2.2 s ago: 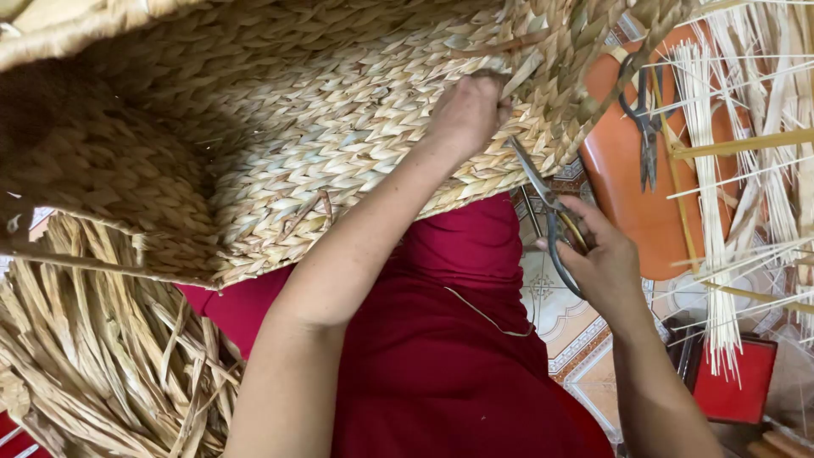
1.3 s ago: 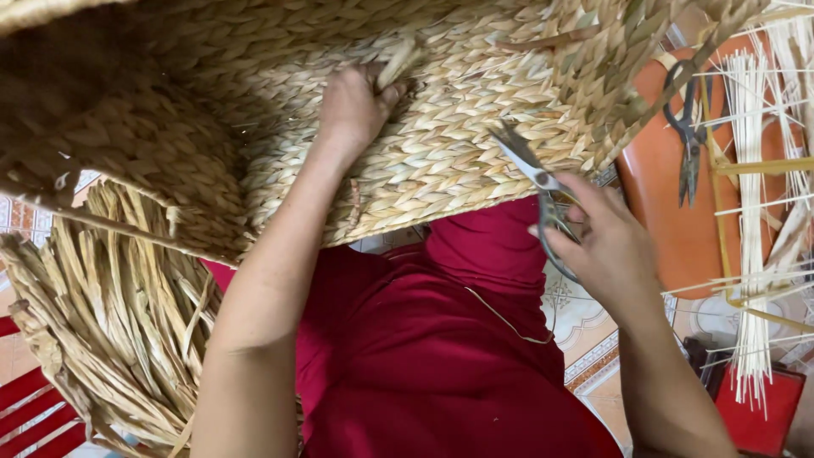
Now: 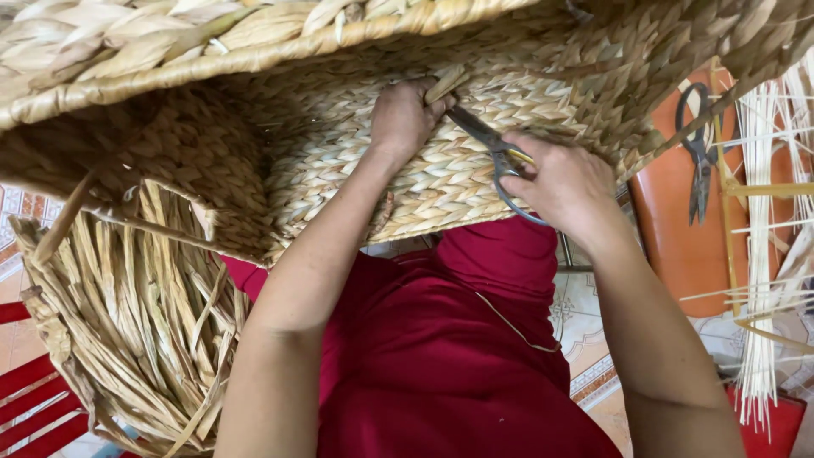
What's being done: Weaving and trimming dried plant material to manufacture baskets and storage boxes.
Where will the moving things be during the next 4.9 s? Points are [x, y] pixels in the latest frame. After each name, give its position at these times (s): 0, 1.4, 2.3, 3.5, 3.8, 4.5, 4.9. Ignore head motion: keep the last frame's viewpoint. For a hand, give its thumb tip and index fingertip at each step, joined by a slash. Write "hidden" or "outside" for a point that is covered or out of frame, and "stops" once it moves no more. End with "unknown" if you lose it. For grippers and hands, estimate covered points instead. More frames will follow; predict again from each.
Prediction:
woven rectangular basket: [375, 108] [366, 108] [364, 97] [358, 100] [366, 101] [366, 101] [358, 104]
grey scissors with a yellow-wrapped handle: [501, 153] [483, 142] [499, 147] [535, 183] [539, 183] [513, 185] [487, 182]
short dried straw offcuts: [444, 85] [446, 92] [455, 111] [403, 97] [461, 102] [431, 95] [428, 93]
left hand: [454, 101]/[446, 97] [436, 109]/[434, 87] [423, 103]/[448, 90] [407, 125]/[419, 120] [447, 130]/[448, 131] [443, 130]/[440, 129] [442, 124]/[436, 124]
right hand: [502, 185]/[509, 136] [484, 172]/[488, 127] [499, 183]/[511, 129] [529, 219]/[546, 171] [530, 223]/[550, 175] [523, 225]/[526, 170] [498, 216]/[495, 168]

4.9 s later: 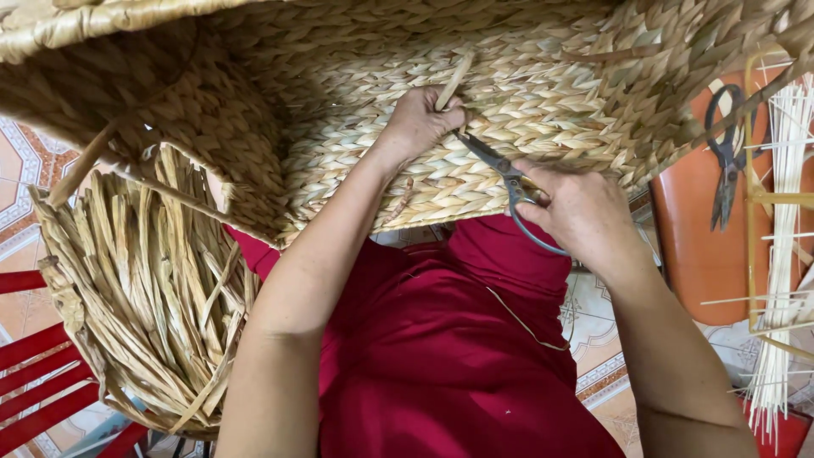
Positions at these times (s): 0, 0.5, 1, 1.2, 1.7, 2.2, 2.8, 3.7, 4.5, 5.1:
woven rectangular basket: [382, 89] [410, 88] [398, 93] [403, 91] [396, 91] [407, 91] [401, 91] [386, 89] [384, 83] [390, 81]
grey scissors with a yellow-wrapped handle: [510, 176] [586, 189] [596, 199] [592, 201] [578, 197] [590, 201] [575, 192] [502, 182] [527, 172] [534, 173]
short dried straw offcuts: [454, 81] [376, 80] [516, 117] [514, 116] [505, 105] [515, 107] [495, 87] [439, 115] [440, 99] [408, 99]
left hand: [467, 114]/[460, 114] [380, 102]/[386, 92] [508, 142]/[507, 125] [502, 145]/[510, 131] [499, 127]/[505, 123] [516, 129]/[508, 126] [511, 124]/[516, 110] [446, 139]/[439, 120] [439, 118]/[445, 115] [417, 121]/[413, 121]
right hand: [519, 211]/[518, 162] [570, 231]/[595, 180] [579, 241]/[611, 191] [577, 243]/[608, 193] [582, 239]/[598, 186] [586, 245]/[606, 189] [582, 231]/[586, 180] [513, 223]/[515, 167] [527, 217]/[541, 158] [532, 223]/[545, 164]

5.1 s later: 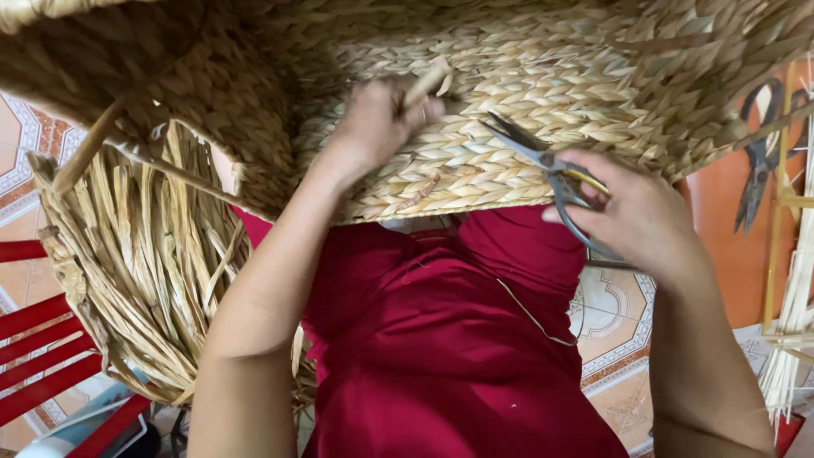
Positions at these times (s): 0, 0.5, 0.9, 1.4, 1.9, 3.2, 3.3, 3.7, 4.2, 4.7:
woven rectangular basket: [407, 64] [403, 81] [399, 85] [402, 85] [401, 84] [405, 89] stops
grey scissors with a yellow-wrapped handle: [553, 168] [533, 220] [487, 205] [575, 199] [556, 217] [574, 205] [574, 205] [573, 205] [607, 201] [606, 200]
short dried straw offcuts: [425, 84] [431, 135] [426, 138] [453, 154] [440, 148] [468, 155] [461, 154] [451, 149] [452, 140] [435, 140]
left hand: [434, 108]/[428, 108] [442, 164]/[441, 141] [444, 165]/[439, 147] [456, 175]/[447, 145] [439, 172]/[439, 162] [463, 175]/[457, 158] [458, 176]/[450, 162] [451, 175]/[439, 165] [465, 171]/[453, 161] [446, 169]/[445, 156]
right hand: [548, 220]/[565, 159] [536, 270]/[543, 206] [498, 246]/[501, 185] [570, 236]/[588, 188] [558, 260]/[565, 203] [566, 241]/[585, 192] [564, 243]/[583, 194] [563, 243]/[584, 196] [583, 230]/[610, 184] [586, 230]/[610, 183]

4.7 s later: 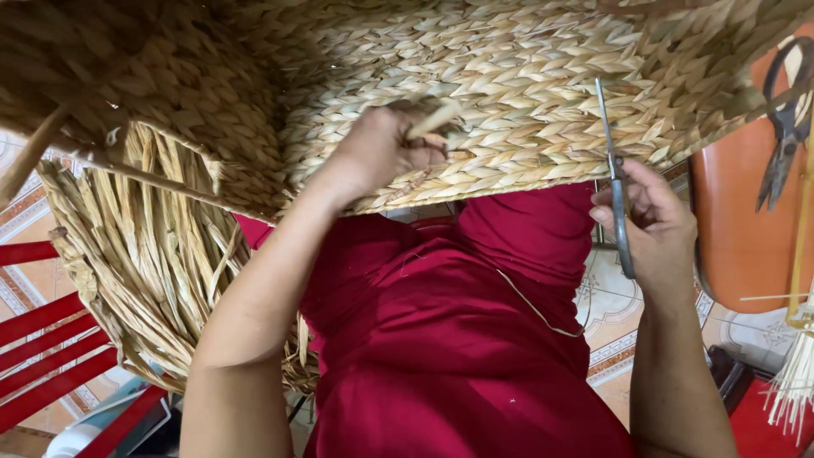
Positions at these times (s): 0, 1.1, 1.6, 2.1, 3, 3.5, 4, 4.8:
woven rectangular basket: [401, 70] [394, 62] [396, 60] [393, 63] [385, 66] [389, 76] [404, 78] [414, 80]
grey scissors with a yellow-wrapped handle: [616, 181] [568, 177] [536, 180] [621, 199] [604, 196] [498, 216] [462, 219] [425, 208]
short dried straw offcuts: [432, 122] [458, 112] [449, 111] [461, 84] [491, 57] [408, 151] [316, 113] [350, 143]
left hand: [444, 153]/[444, 139] [465, 139]/[466, 116] [473, 139]/[474, 122] [488, 112]/[482, 86] [505, 95]/[500, 89] [424, 181]/[425, 157] [355, 126]/[355, 123] [360, 171]/[353, 131]
right hand: [595, 213]/[620, 162] [555, 222]/[569, 172] [553, 226]/[550, 163] [617, 242]/[636, 182] [611, 234]/[623, 183] [512, 257]/[503, 192] [478, 257]/[465, 201] [447, 245]/[431, 187]

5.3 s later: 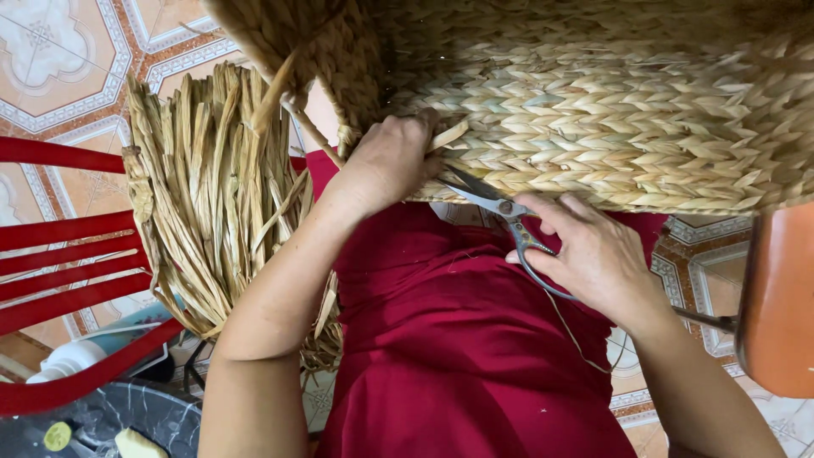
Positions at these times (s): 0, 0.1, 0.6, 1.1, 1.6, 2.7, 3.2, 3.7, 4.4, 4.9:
woven rectangular basket: [528, 83] [528, 84] [522, 78] [521, 73] [529, 70] [529, 73] [528, 70] [546, 65] [621, 35] outside
grey scissors with a yellow-wrapped handle: [510, 214] [506, 211] [499, 202] [482, 187] [467, 181] [493, 178] [520, 161] [583, 155] outside outside
short dried straw offcuts: [448, 135] [449, 131] [434, 98] hidden hidden [446, 119] [450, 98] [330, 149] hidden hidden
left hand: [436, 160]/[424, 121] [442, 162]/[431, 135] [424, 121]/[411, 103] [402, 158]/[402, 140] [405, 147]/[407, 135] [422, 132]/[413, 121] [416, 111]/[411, 96] [393, 160]/[379, 123] outside outside
right hand: [513, 259]/[524, 197] [510, 257]/[519, 192] [509, 239]/[507, 190] [496, 228]/[495, 164] [482, 217]/[474, 159] [499, 224]/[502, 162] [521, 200]/[525, 150] [572, 201]/[599, 138] outside [802, 145]/outside

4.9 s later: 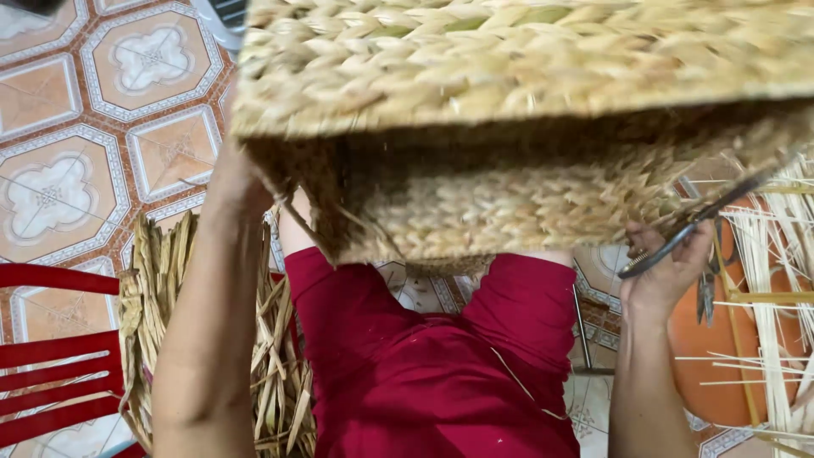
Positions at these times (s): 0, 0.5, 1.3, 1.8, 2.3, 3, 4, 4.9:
woven rectangular basket: [509, 121] [518, 149] [460, 153] [447, 174] [432, 182] [462, 170] [437, 173] [440, 177]
grey scissors with a yellow-wrapped handle: [697, 223] [711, 232] [729, 243] [713, 266] [696, 304] [397, 241] [416, 272] [398, 272]
left hand: [245, 74]/[285, 42] [212, 147]/[272, 117] [144, 112]/[223, 75] [190, 165]/[246, 101] [296, 226]/[271, 174] [379, 192]/[376, 172] [362, 231]/[363, 216] [356, 234]/[363, 208]
right hand: [655, 222]/[682, 208] [700, 177]/[705, 151] [757, 226]/[723, 220] [731, 240]/[704, 224] [742, 294]/[715, 300] [399, 263]/[404, 226] [417, 305]/[421, 261] [407, 307]/[407, 257]

